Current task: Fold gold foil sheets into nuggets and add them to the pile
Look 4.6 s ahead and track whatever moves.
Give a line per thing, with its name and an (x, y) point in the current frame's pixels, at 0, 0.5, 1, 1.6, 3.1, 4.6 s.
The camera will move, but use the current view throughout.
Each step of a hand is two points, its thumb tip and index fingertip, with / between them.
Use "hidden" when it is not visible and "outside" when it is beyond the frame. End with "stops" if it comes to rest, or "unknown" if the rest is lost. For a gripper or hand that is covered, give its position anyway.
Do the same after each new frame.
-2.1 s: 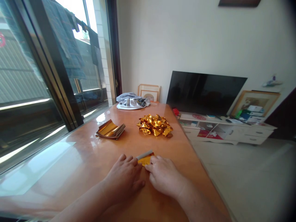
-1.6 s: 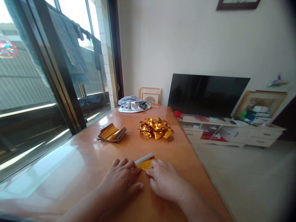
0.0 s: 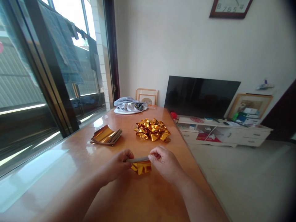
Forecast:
partly folded gold foil sheet: (140, 165) (143, 173) (146, 173) (146, 171) (143, 170) (144, 169)
left hand: (132, 166)/(132, 162) (135, 165)/(140, 156) (139, 179)/(145, 179) (143, 182)/(146, 181) (136, 174)/(140, 178) (140, 175)/(145, 178)
right hand: (151, 157)/(151, 157) (147, 172)/(142, 164) (145, 170)/(147, 162) (151, 169)/(149, 159) (152, 177)/(154, 180) (151, 176)/(152, 174)

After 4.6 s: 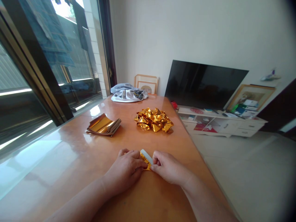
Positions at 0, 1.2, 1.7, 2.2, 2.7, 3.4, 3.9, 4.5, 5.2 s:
left hand: (143, 167)/(148, 171) (143, 169)/(147, 171) (142, 168)/(146, 170) (138, 167)/(146, 170) (135, 166)/(145, 164) (142, 168)/(142, 173) (141, 168)/(142, 171) (141, 168)/(142, 168) (140, 160)/(144, 161)
right hand: (153, 167)/(155, 166) (154, 178)/(152, 178) (161, 180)/(160, 180) (152, 180)/(146, 173) (149, 182)/(142, 171) (157, 165)/(158, 164) (155, 165)/(154, 166) (153, 170)/(148, 169) (152, 162)/(153, 167)

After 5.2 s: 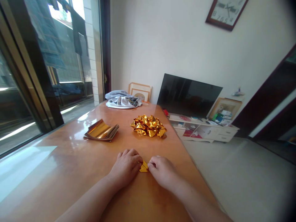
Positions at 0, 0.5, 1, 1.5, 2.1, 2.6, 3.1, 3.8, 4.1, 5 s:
partly folded gold foil sheet: (144, 166) (143, 164) (143, 162) (144, 170) outside outside hidden outside outside hidden
left hand: (141, 163)/(144, 164) (139, 164)/(139, 158) (138, 162)/(140, 153) (145, 166)/(144, 170) (144, 205)/(142, 201) outside unknown
right hand: (151, 164)/(152, 169) (149, 166)/(150, 167) (148, 166)/(148, 166) (149, 178)/(152, 180) outside outside unknown

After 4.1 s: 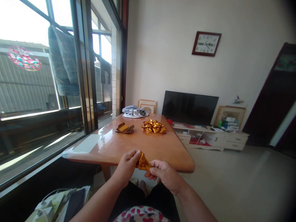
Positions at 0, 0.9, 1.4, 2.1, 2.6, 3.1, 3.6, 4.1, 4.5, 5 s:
partly folded gold foil sheet: (143, 163) (149, 170) (151, 169) (150, 167) (149, 162) (149, 162) (150, 170) (149, 172) (150, 177) (150, 179)
left hand: (142, 151)/(141, 161) (144, 153)/(146, 159) (149, 160)/(148, 160) (149, 157)/(148, 159) (153, 157)/(149, 160) (152, 157)/(149, 159) (153, 161)/(149, 159) (151, 159)/(149, 162) (148, 163)/(147, 163) (146, 161)/(147, 165)
right hand: (149, 168)/(147, 170) (150, 164)/(152, 168) (151, 161)/(152, 166) (150, 160)/(151, 166) (152, 161)/(151, 166) (151, 162)/(151, 167) (151, 162)/(151, 166) (151, 164)/(151, 167) (149, 172)/(152, 173) (149, 173)/(152, 174)

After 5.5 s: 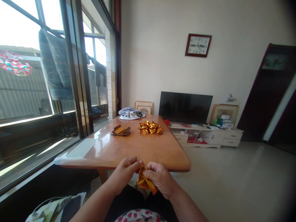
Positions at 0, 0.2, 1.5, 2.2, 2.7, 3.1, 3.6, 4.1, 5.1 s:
partly folded gold foil sheet: (145, 180) (145, 179) (140, 167) (142, 170) (141, 166) (142, 160) (143, 157) stops
left hand: (145, 162)/(143, 170) (145, 161)/(143, 170) (138, 155)/(137, 160) (143, 165)/(142, 170) (144, 161)/(142, 166) (142, 158)/(142, 159) (144, 159)/(144, 158) (143, 160)/(144, 158) (146, 160)/(146, 160)
right hand: (145, 173)/(147, 175) (144, 172)/(148, 175) (146, 166)/(148, 174) (150, 164)/(151, 170) (154, 152)/(153, 157) (148, 159)/(145, 159) (149, 156)/(146, 156) stops

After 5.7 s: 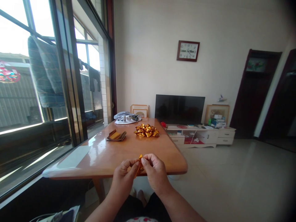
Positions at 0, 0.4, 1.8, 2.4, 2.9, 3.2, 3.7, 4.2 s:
partly folded gold foil sheet: (140, 163) (140, 166) (144, 170) (143, 170) (139, 169) stops
left hand: (140, 163)/(141, 163) (140, 163)/(141, 167) (144, 170)/(145, 174) (139, 174)/(141, 171) (133, 172)/(136, 167) (131, 170)/(135, 167) (134, 167)/(135, 166) (133, 168)/(134, 170)
right hand: (143, 160)/(142, 162) (145, 158)/(145, 160) (149, 158)/(150, 165) (151, 158)/(151, 165) (149, 163)/(148, 162) (148, 163)/(148, 162) (145, 167)/(146, 165) (144, 168)/(145, 166)

